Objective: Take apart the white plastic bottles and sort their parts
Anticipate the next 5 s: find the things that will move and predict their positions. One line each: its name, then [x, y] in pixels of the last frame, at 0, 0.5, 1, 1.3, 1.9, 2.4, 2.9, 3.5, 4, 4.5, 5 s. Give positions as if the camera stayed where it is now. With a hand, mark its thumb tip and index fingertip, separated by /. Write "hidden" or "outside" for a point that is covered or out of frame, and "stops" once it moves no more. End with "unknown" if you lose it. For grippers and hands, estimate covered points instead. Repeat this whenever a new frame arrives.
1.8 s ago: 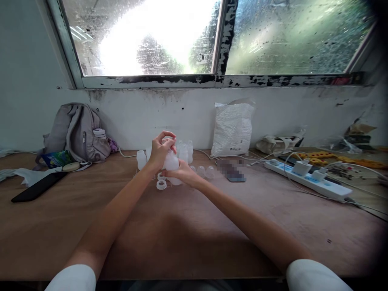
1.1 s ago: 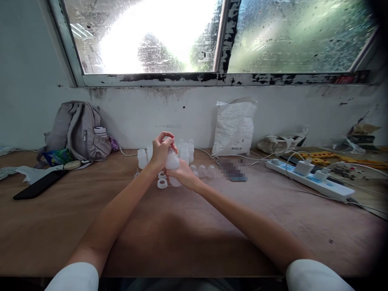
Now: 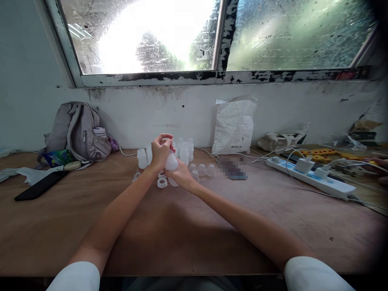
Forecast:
white plastic bottle body: [173, 172] [173, 177] [173, 178] [173, 178] [173, 178] [173, 178] [186, 181] [177, 179] [177, 177] [178, 172] [178, 171]
clear plastic bottle cap: [170, 147] [145, 136] [160, 143] [172, 150] [203, 172] [206, 175] stops
white screw collar ring: [172, 158] [173, 164] [173, 166] [173, 166] [173, 166] [173, 166] [183, 163] [174, 162] [176, 160] stops
clear silicone nipple: hidden [173, 158] [173, 160] [173, 160] [173, 160] [173, 160] [183, 156] hidden hidden [177, 153] [175, 152]
left hand: [173, 141]/[173, 138] [147, 126]/[147, 125] [168, 141]/[168, 135] [177, 148]/[177, 138] [175, 160]/[176, 156] [177, 163]/[175, 163] [183, 152]/[185, 154] [182, 145]/[180, 149] [180, 144]/[180, 148] [182, 153]/[183, 143] [183, 157]/[179, 151]
right hand: [165, 172]/[167, 165] [166, 175]/[171, 168] [171, 165]/[179, 155] [174, 154]/[173, 144] [205, 176]/[207, 166] [202, 177]/[205, 169] [184, 178]/[177, 177] [171, 178]/[169, 177] [169, 178]/[169, 176] [170, 171]/[172, 168] [169, 170]/[171, 167]

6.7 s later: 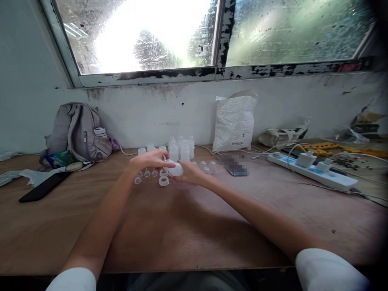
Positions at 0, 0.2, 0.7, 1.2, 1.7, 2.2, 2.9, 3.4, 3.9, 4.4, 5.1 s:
white plastic bottle body: [178, 171] [184, 160] [189, 150] [182, 153] [160, 130] [155, 151] [156, 153] [155, 152] stops
white screw collar ring: [167, 162] [169, 161] [180, 185] [181, 185] [181, 185] [181, 185] [181, 185] [181, 185] [171, 174] [170, 188] [172, 192]
clear silicone nipple: [174, 166] [176, 170] [181, 179] [180, 180] [180, 180] [180, 180] [180, 180] [181, 179] [175, 171] [175, 188] [176, 191]
left hand: [173, 167]/[168, 165] [172, 164]/[166, 164] [185, 183]/[184, 176] [181, 146]/[178, 148] [159, 125]/[158, 127] [160, 144]/[158, 144] [160, 146]/[159, 146] [159, 145]/[159, 146] [164, 160]/[165, 158] [173, 191]/[170, 182] [175, 198]/[173, 186]
right hand: [174, 178]/[177, 168] [178, 169]/[182, 161] [186, 152]/[190, 146] [179, 162]/[181, 149] [187, 147]/[187, 142] [187, 149]/[186, 145] [180, 171]/[178, 172] [181, 182]/[178, 182] [176, 173]/[174, 173] [176, 186]/[176, 184] [175, 191]/[178, 188]

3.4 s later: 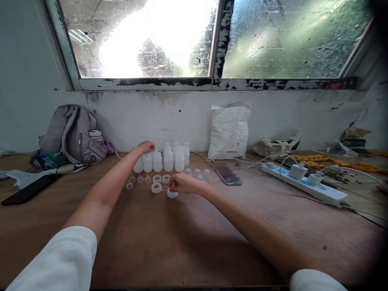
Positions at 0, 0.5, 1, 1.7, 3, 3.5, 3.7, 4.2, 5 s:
white screw collar ring: [172, 193] [164, 181] [161, 195] [163, 200] stops
clear silicone nipple: [173, 187] [167, 178] [165, 195] [167, 199] stops
left hand: [154, 151]/[154, 151] [156, 167]/[158, 165] [163, 199]/[162, 190] [165, 206]/[165, 193] [161, 196]/[165, 192] [162, 198]/[164, 194] [162, 199]/[164, 195] [161, 194]/[164, 193] [161, 193]/[166, 200]
right hand: [172, 190]/[170, 189] [168, 180]/[166, 180] [167, 193]/[168, 192] [166, 199]/[169, 196] [166, 201]/[167, 197] [164, 203]/[163, 203] [164, 203]/[163, 204] [164, 202]/[164, 196] [164, 202]/[168, 199]

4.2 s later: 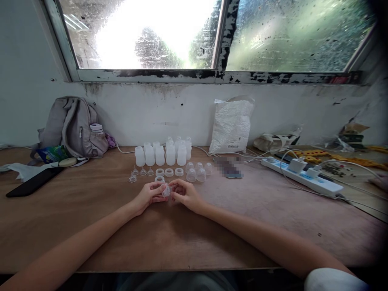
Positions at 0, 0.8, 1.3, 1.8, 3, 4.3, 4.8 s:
white screw collar ring: [166, 191] [167, 192] [167, 193] [167, 193] [168, 190] [177, 188] [170, 182]
clear silicone nipple: [168, 192] [169, 192] [169, 192] [169, 193] [166, 190] [148, 177] [141, 176]
left hand: [166, 186]/[169, 186] [166, 185]/[170, 192] [166, 185]/[171, 192] [167, 186]/[172, 190] [169, 195]/[170, 183] [152, 179]/[152, 175] [141, 178]/[142, 173]

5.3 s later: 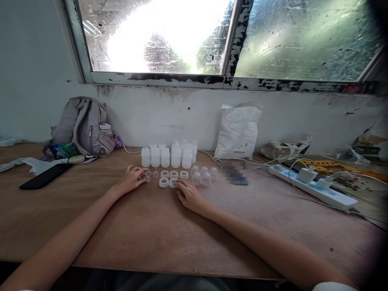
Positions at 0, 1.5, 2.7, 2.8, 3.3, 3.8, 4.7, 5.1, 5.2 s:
white bottle with clear cap: hidden [181, 147] [165, 143] [163, 160] [160, 194] [165, 204] [161, 201] [165, 198] [165, 197]
left hand: [148, 179]/[150, 171] [160, 184]/[164, 179] [157, 177]/[151, 163] [160, 181]/[153, 165] [169, 198]/[169, 192] [171, 210]/[176, 200] [168, 210]/[173, 202] [165, 202]/[169, 192] [165, 202]/[170, 192]
right hand: [179, 192]/[173, 185] [173, 139]/[178, 138] [179, 129]/[178, 131] [178, 143]/[176, 143] [166, 171]/[170, 173] [166, 175]/[178, 181] [174, 179]/[182, 185] [178, 187]/[179, 193] [179, 188]/[181, 194]

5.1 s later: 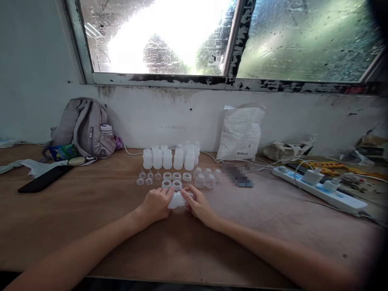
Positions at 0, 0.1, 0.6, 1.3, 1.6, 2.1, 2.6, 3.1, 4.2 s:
white bottle with clear cap: [169, 201] [170, 201] [170, 202] [169, 199] [165, 193] [172, 205] [166, 225] [172, 207] [170, 208]
left hand: [169, 205]/[173, 195] [170, 206]/[174, 195] [169, 208]/[175, 196] [162, 198]/[170, 189] [161, 196]/[166, 187] [171, 217]/[175, 204] [166, 245]/[174, 233] [170, 206]/[177, 198] [180, 224]/[180, 202]
right hand: [183, 191]/[184, 196] [184, 191]/[186, 198] [187, 192]/[190, 202] [182, 185]/[181, 192] [180, 179]/[181, 189] [188, 190]/[185, 195] [191, 219]/[183, 212] [183, 215]/[181, 200] [186, 217]/[178, 200]

